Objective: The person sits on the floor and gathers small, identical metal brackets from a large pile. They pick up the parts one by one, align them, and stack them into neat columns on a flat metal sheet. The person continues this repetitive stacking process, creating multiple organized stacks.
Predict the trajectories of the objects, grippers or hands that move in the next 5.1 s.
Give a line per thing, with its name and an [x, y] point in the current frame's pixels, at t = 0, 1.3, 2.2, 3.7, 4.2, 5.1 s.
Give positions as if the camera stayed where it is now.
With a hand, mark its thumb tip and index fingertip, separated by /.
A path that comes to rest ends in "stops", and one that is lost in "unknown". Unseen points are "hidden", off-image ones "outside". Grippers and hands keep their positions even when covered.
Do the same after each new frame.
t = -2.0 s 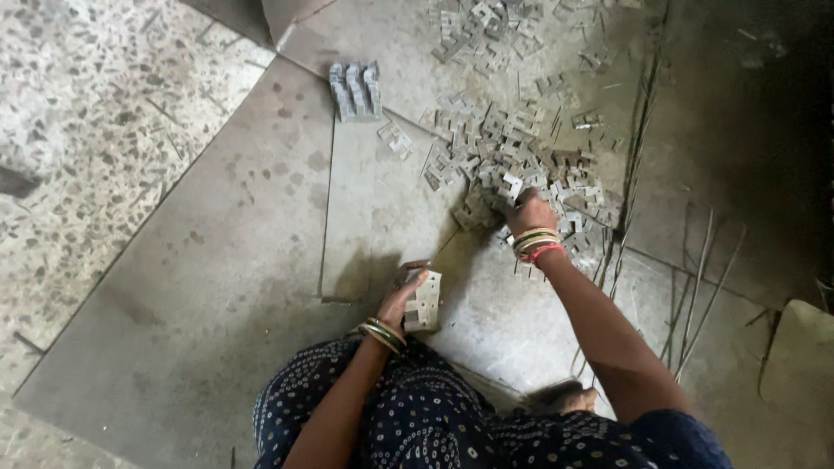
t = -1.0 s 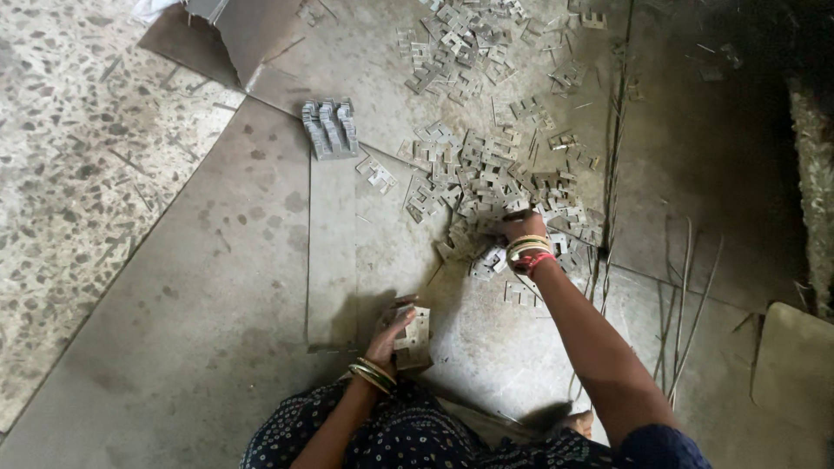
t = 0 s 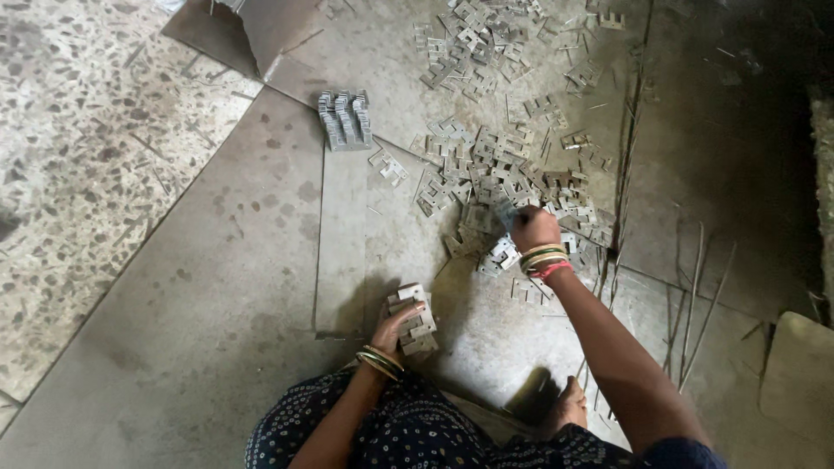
E-shaped metal plate: hidden hidden hidden [465, 262] [439, 306] hidden
left hand: [417, 304]/[420, 296] [428, 325]/[427, 297] [415, 293]/[426, 289] [394, 284]/[413, 287] [410, 288]/[422, 287] [415, 290]/[429, 290]
right hand: [508, 215]/[511, 211] [495, 247]/[512, 248] [484, 292]/[478, 266] [469, 283]/[461, 255] [449, 305]/[444, 294] [500, 287]/[472, 271]

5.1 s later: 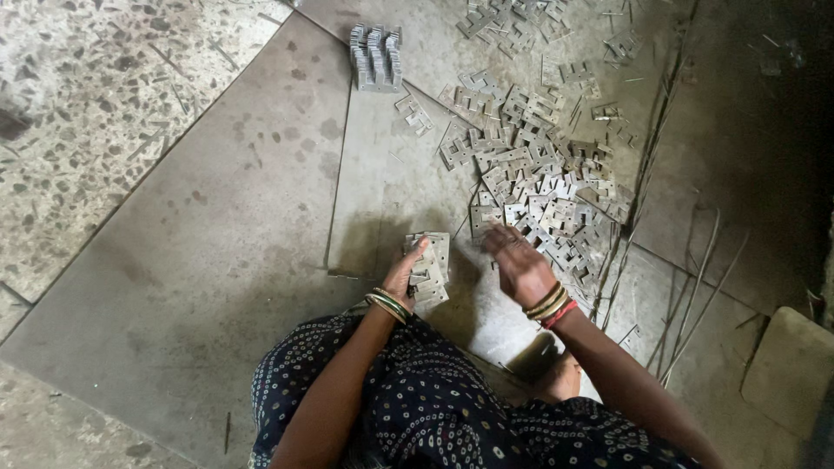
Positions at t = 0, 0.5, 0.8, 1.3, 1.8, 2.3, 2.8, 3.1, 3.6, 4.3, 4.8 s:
E-shaped metal plate: hidden hidden hidden [534, 233] [508, 229] [437, 251] hidden hidden hidden hidden hidden
E-shaped metal plate: hidden hidden hidden hidden hidden hidden hidden hidden hidden [509, 232] [488, 248]
right hand: [510, 247]/[485, 228] [478, 223]/[487, 209] [480, 255]/[464, 255] [532, 234]/[539, 222] [493, 239]/[501, 216] [460, 243]/[455, 235] [502, 225]/[505, 219] [503, 248]/[517, 239] [510, 243]/[513, 222] [503, 243]/[527, 230] [502, 260]/[497, 252]

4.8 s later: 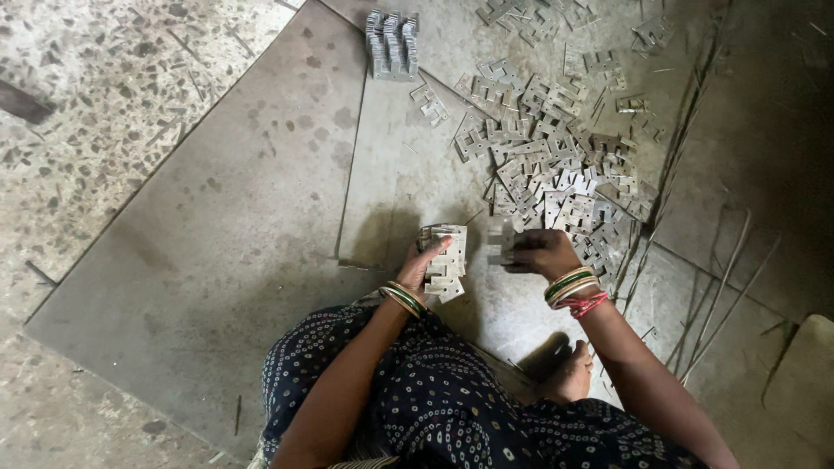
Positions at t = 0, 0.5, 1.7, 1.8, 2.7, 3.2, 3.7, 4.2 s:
E-shaped metal plate: hidden hidden hidden hidden hidden hidden [510, 206] [494, 216]
left hand: [447, 243]/[446, 235] [436, 240]/[453, 247] [431, 239]/[443, 243] stops
right hand: [516, 254]/[511, 247] [502, 218]/[498, 200] [491, 219]/[510, 208] [498, 226]/[511, 216] [514, 185]/[496, 174] [507, 210]/[515, 180] [503, 214]/[512, 197] [505, 212]/[502, 201]

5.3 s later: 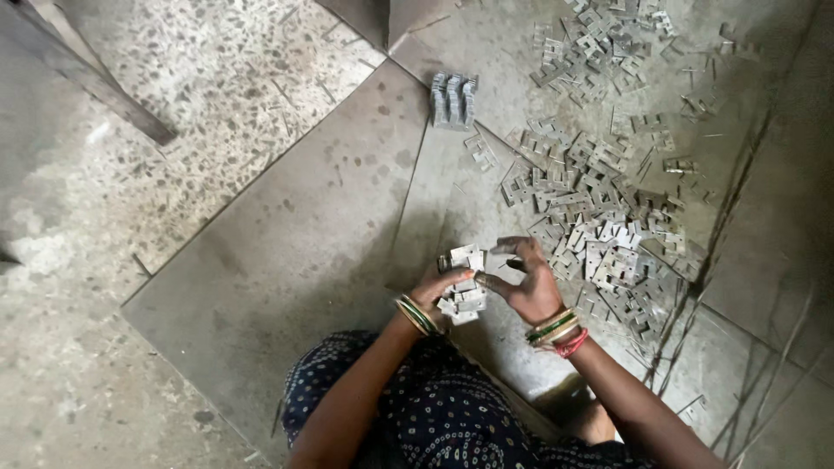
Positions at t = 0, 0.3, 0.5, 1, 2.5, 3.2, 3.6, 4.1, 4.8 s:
bundle of E-shaped metal plates: [463, 283] [438, 246] [439, 261] [415, 258] [418, 260] stops
left hand: [468, 281]/[473, 263] [444, 275]/[444, 217] [428, 295]/[450, 247] [404, 216]/[415, 228] [397, 225]/[415, 215] [422, 255]/[413, 214] [420, 246]/[408, 209] [421, 260]/[411, 221] [416, 291]/[416, 227]
right hand: [483, 281]/[495, 250] [449, 269]/[480, 219] [429, 289]/[449, 225] [424, 286]/[434, 227] [434, 287]/[450, 219] [417, 289]/[442, 226] [416, 293]/[444, 227] [418, 296]/[448, 233] [424, 297]/[423, 237]

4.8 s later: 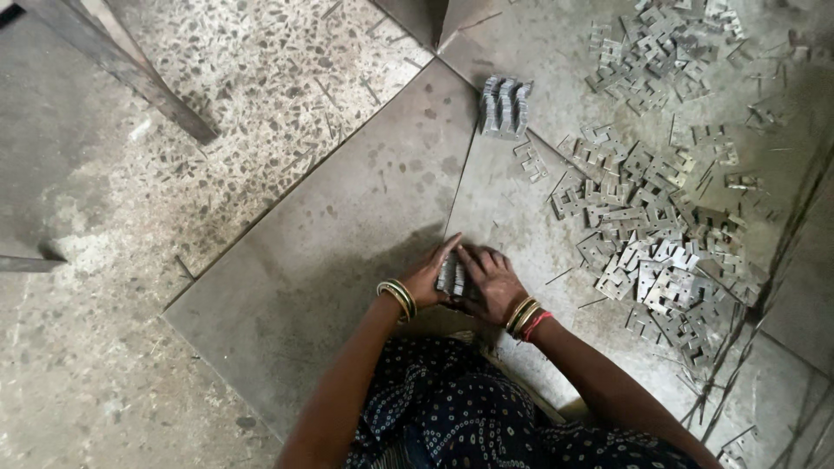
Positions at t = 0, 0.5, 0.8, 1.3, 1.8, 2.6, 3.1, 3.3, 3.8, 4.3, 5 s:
bundle of E-shaped metal plates: [457, 276] [478, 198] [491, 147] [498, 142] [499, 140] [498, 153] stops
V-shaped bent wire rod: hidden hidden hidden hidden hidden hidden hidden outside outside outside [648, 274]
left hand: [454, 299]/[457, 233] [463, 304]/[441, 252] [469, 309]/[444, 253] [470, 109]/[460, 97] [473, 87]/[478, 92] [510, 73]/[494, 66] [487, 236]/[482, 203] [513, 312]/[511, 281] [519, 326]/[513, 305] [511, 317]/[504, 304] [501, 321]/[496, 309]
right hand: [463, 305]/[464, 246] [482, 226]/[487, 171] [492, 184]/[501, 125] [487, 164]/[553, 118] [484, 147]/[537, 105] [490, 126]/[540, 75] [643, 326]/[659, 309] [681, 392]/[702, 386] outside [775, 431]/[798, 437] [679, 349]/[687, 325]

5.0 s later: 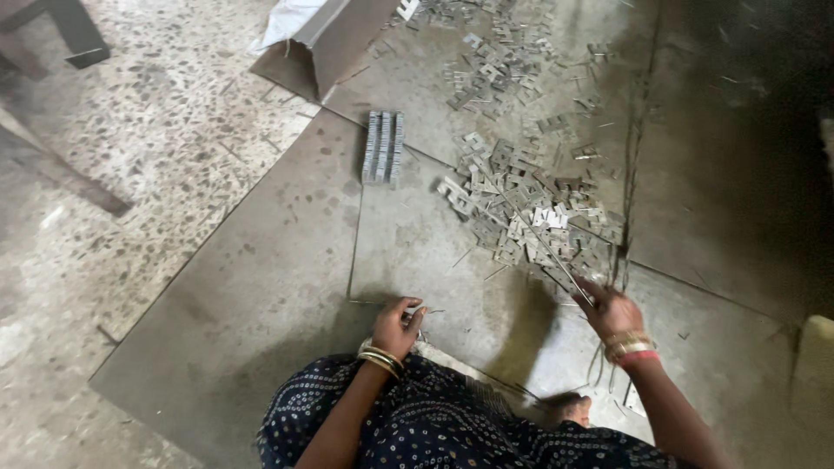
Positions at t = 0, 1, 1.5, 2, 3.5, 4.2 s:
V-shaped bent wire rod: [534, 241] [570, 292] [628, 247] [661, 277] [613, 301] [629, 144]
left hand: [424, 310]/[418, 303] [433, 307]/[429, 300] [430, 308]/[426, 301] [429, 308]/[426, 301] [424, 311]/[419, 305] [412, 323]/[410, 314]
right hand: [574, 295]/[574, 274] [579, 352]/[593, 330] [604, 290]/[624, 274] [635, 333]/[665, 318] [606, 366]/[625, 337] [611, 175]/[615, 188]

